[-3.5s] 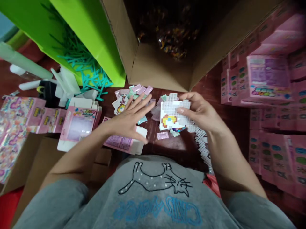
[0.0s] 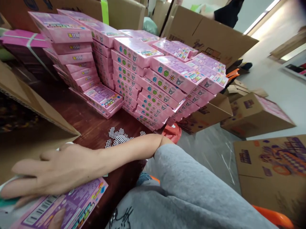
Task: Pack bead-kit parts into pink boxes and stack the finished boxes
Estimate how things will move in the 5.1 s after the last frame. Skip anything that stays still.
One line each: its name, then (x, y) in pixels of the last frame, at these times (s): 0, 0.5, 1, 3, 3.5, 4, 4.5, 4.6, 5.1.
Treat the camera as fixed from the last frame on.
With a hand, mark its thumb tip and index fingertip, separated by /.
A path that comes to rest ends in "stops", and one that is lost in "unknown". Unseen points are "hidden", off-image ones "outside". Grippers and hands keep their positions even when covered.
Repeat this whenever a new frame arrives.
pink bead-kit box: hidden (61, 200) (99, 201) hidden (103, 101) stops
pink bead-kit box: hidden hidden hidden hidden outside outside (83, 206) (66, 219) outside

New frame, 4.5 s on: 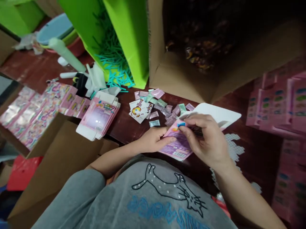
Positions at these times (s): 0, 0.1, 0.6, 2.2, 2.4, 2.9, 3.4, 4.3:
pink bead-kit box: (179, 140) (171, 132) (144, 137) (143, 136) (143, 137) stops
white pattern card: (139, 111) (139, 111) (139, 111) (139, 111) (139, 111) (136, 104) (132, 97) hidden
left hand: (174, 139)/(172, 136) (161, 133)/(162, 125) (125, 124)/(127, 122) (130, 121)/(129, 120) (131, 119)/(129, 117) (135, 102)/(135, 103) (125, 97)/(128, 95) (156, 116)/(154, 114)
right hand: (184, 127)/(186, 121) (176, 122)/(183, 111) (149, 124)/(148, 119) (139, 105)/(140, 107) (141, 100)/(139, 103) (177, 57)/(182, 48) unknown

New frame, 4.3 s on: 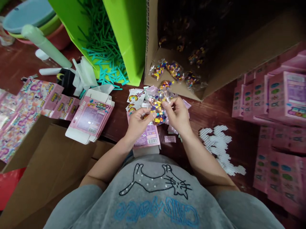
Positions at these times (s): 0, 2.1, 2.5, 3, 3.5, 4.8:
pink bead-kit box: (146, 134) (149, 142) (141, 132) (136, 131) (108, 129) (145, 125)
clear bag of colorful beads: (158, 110) (165, 134) (141, 116) (135, 125) (107, 119) (141, 126)
left hand: (157, 112)/(153, 111) (141, 145)/(140, 127) (131, 137)/(127, 121) (120, 140)/(114, 128) (96, 136)/(90, 131) (133, 143)/(125, 127)
right hand: (162, 102)/(169, 105) (148, 124)/(147, 121) (142, 114)/(137, 84) (133, 128)/(128, 113) (120, 99)/(116, 90) (166, 124)/(165, 118)

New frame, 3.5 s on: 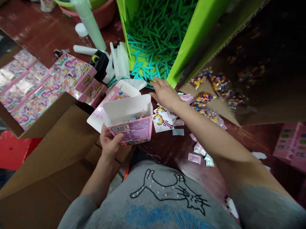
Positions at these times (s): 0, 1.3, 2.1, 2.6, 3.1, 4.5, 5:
pink bead-kit box: (130, 126) (176, 137) (180, 147) (189, 147) (189, 162) outside outside
clear bag of colorful beads: (136, 118) (183, 140) hidden hidden hidden hidden hidden
teal tools with small sachet: hidden (261, 186) (204, 146) hidden hidden hidden hidden
left hand: (123, 134)/(115, 125) (166, 156)/(163, 136) (179, 155)/(172, 139) (188, 150)/(190, 133) (194, 152)/(189, 144) unknown
right hand: (150, 97)/(148, 86) (233, 157)/(230, 147) (214, 157)/(215, 139) (225, 170)/(267, 158) (220, 166)/(220, 156) unknown

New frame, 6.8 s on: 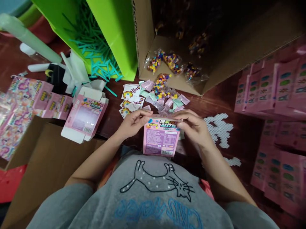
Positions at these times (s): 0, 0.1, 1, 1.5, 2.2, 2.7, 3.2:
pink bead-kit box: (161, 137) (164, 136) (148, 136) (123, 136) (105, 127) (128, 134) (156, 142)
white pattern card: (131, 93) (131, 93) (131, 93) (127, 93) (151, 73) (181, 90) (200, 130)
clear bag of colorful beads: (162, 85) (162, 85) (162, 85) (162, 85) (162, 85) (186, 76) (212, 144)
white plastic pegboard: hidden hidden hidden hidden hidden (216, 127) (216, 121)
left hand: (150, 119)/(150, 114) (154, 119)/(152, 118) (143, 127)/(144, 122) (101, 138)/(99, 136) (89, 132)/(85, 132) unknown
right hand: (174, 122)/(173, 117) (175, 118)/(175, 118) (160, 106)/(159, 109) (128, 95)/(128, 89) (152, 75)/(152, 78) (181, 89)/(181, 82) (200, 131)/(211, 123)

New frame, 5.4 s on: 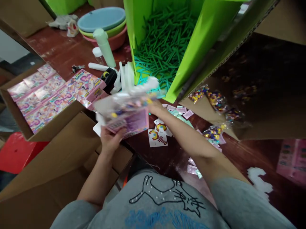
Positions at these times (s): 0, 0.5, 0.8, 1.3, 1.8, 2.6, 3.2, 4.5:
pink bead-kit box: (128, 121) (147, 125) (150, 134) (178, 144) (190, 163) (196, 166) (194, 179) hidden
clear bag of colorful beads: (131, 106) (155, 111) (163, 107) hidden hidden hidden hidden hidden
white plastic pegboard: (143, 88) (165, 94) (162, 98) hidden hidden hidden hidden hidden
teal tools with small sachet: hidden hidden (214, 91) (222, 142) (198, 136) hidden hidden hidden
left hand: (130, 129)/(118, 124) (148, 134)/(142, 126) (149, 141)/(140, 129) (172, 155)/(166, 134) (182, 169)/(176, 145) (185, 167)/(175, 146) (186, 164)/(185, 158) unknown

